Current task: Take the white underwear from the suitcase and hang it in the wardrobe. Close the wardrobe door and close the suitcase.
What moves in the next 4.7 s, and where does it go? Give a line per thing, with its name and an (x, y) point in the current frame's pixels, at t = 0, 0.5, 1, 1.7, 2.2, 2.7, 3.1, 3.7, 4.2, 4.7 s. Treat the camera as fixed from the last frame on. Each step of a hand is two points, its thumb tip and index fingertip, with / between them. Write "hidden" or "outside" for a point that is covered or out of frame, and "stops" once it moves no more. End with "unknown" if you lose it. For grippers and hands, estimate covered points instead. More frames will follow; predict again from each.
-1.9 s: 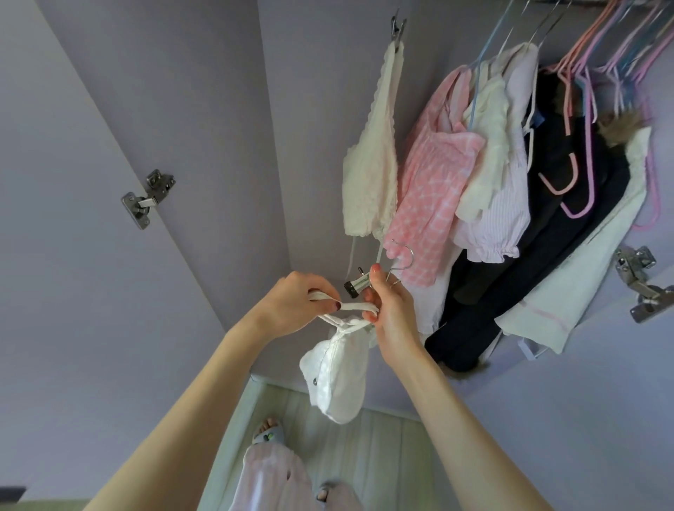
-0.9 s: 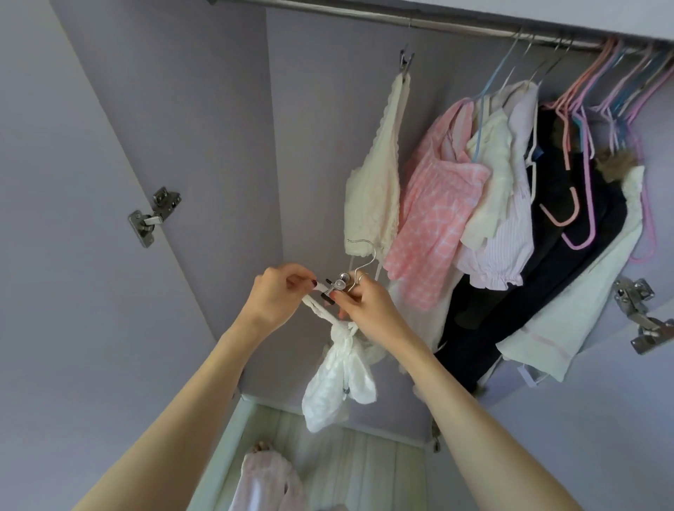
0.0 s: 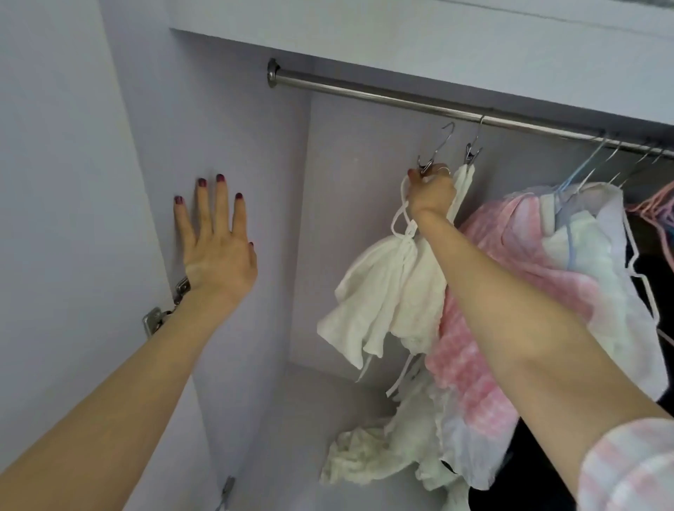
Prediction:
white strappy underwear: (371, 290) (394, 286) (391, 293) (393, 309) (393, 309) (393, 309) (393, 309) hidden hidden hidden
metal clip hook: (430, 160) (448, 140) (443, 142) (454, 136) (454, 136) (454, 136) (454, 136) hidden hidden hidden
wardrobe door with black handle: (68, 242) (68, 242) (68, 242) (68, 242) (68, 242) (68, 242) (36, 147) (284, 121) (308, 66) (295, 55)
left hand: (252, 236)/(236, 186) (241, 239)/(228, 189) (244, 238)/(231, 191) (266, 258)/(264, 223) unknown
right hand: (417, 170)/(424, 173) (435, 148)/(446, 152) (438, 149)/(447, 149) (391, 259)/(388, 252) (318, 454)/(327, 402) unknown

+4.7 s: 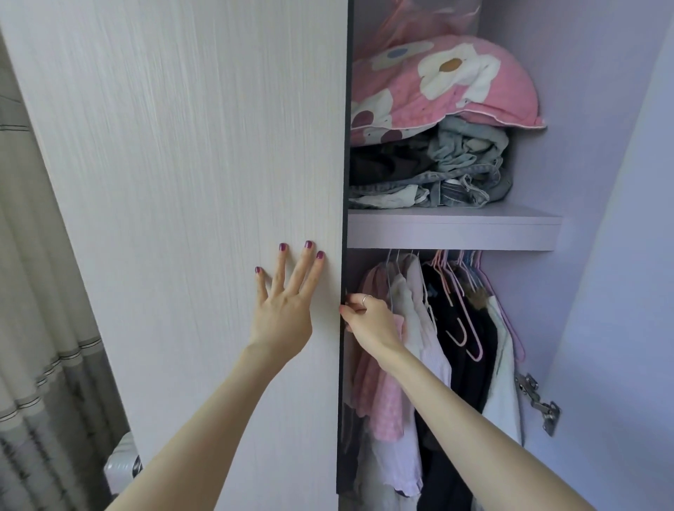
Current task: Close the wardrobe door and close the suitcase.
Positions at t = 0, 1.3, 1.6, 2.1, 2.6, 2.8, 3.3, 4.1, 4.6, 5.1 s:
plain wardrobe door: (627, 316) (627, 316) outside (520, 267) (464, 228) (464, 224) (468, 240) outside stops
left hand: (288, 306)/(316, 253) outside outside outside (371, 304)/(386, 225) (357, 277)/(365, 209) (349, 271)/(347, 215) outside/(619, 487) outside outside

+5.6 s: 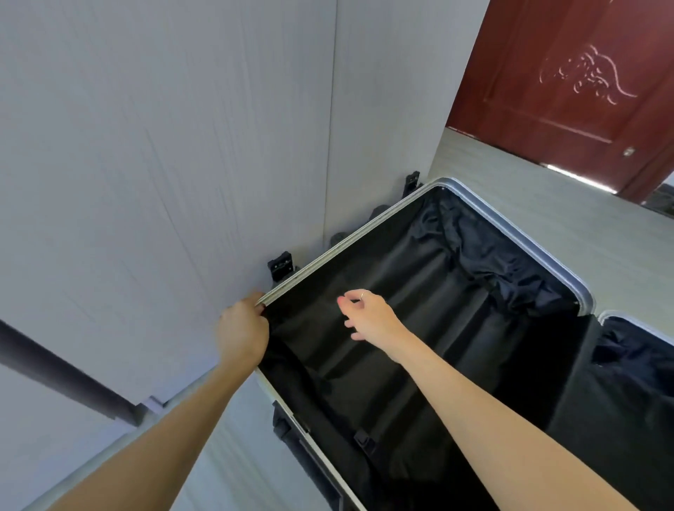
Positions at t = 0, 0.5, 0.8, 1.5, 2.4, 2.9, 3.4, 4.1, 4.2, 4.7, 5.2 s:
white ribbed suitcase: (474, 353) (511, 293) (483, 285) (569, 295) outside outside outside (607, 389) (593, 387) (573, 414) (578, 415)
left hand: (249, 314)/(269, 306) (267, 220)/(295, 194) (262, 189)/(298, 153) (391, 106)/(410, 35) (520, 253)/(453, 220) (444, 358)/(403, 316) (419, 393)/(388, 351) (372, 362)/(339, 384) (375, 359)/(356, 392) (338, 358)/(355, 401) (360, 361)/(356, 370)
right hand: (335, 299)/(341, 294) (363, 138)/(368, 168) (376, 145)/(369, 137) (596, 70)/(580, 34) (639, 312)/(613, 306) (561, 421)/(544, 424) (518, 411)/(540, 381) (444, 394)/(489, 318) (430, 385)/(484, 310) (397, 380)/(455, 338) (468, 417)/(472, 339)

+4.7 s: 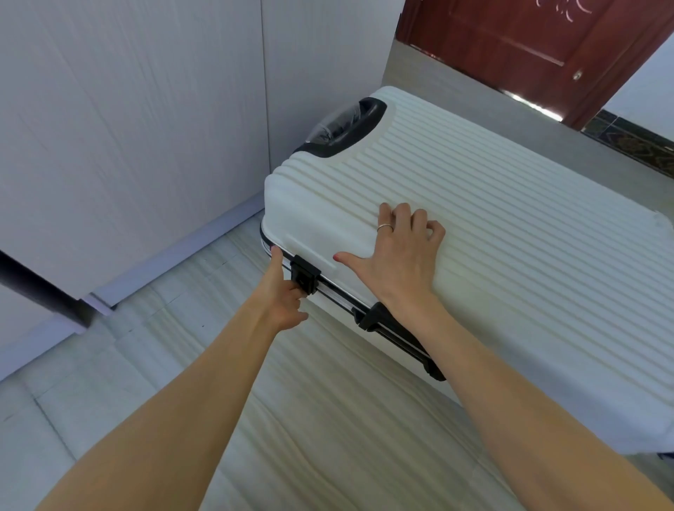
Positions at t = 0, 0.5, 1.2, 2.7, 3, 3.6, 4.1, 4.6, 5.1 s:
white ribbed suitcase: (479, 258) (481, 262) (486, 245) (477, 233) (467, 228) (481, 239) (476, 245) (465, 248) (464, 259)
left hand: (282, 242)/(303, 289) (305, 247)/(305, 262) (389, 317)/(379, 346) (425, 332)/(419, 353) (428, 335)/(421, 352) (342, 306)/(334, 301) (277, 260)/(276, 246) (236, 237)/(228, 226) (250, 253)/(247, 241)
right hand: (336, 252)/(391, 215) (397, 277)/(403, 209) (419, 273)/(442, 208) (440, 269)/(450, 219) (441, 273)/(448, 222) (459, 290)/(456, 242) (326, 224)/(339, 178) (323, 239)/(326, 212) (280, 170)/(318, 175)

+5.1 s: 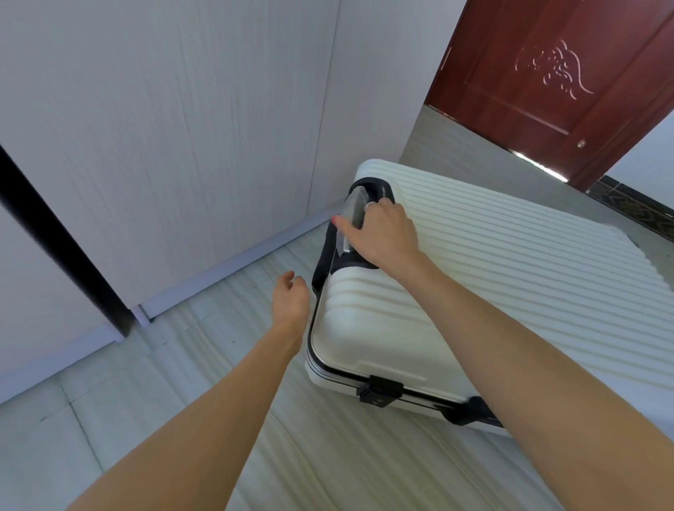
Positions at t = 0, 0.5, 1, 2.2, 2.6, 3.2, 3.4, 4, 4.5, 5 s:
white ribbed suitcase: (495, 300) (488, 302) (536, 309) hidden hidden hidden hidden hidden hidden hidden
left hand: (297, 279)/(292, 268) (318, 285)/(337, 285) (333, 358)/(333, 361) unknown
right hand: (336, 210)/(364, 216) (341, 259)/(359, 260) (357, 329)/(373, 311) unknown

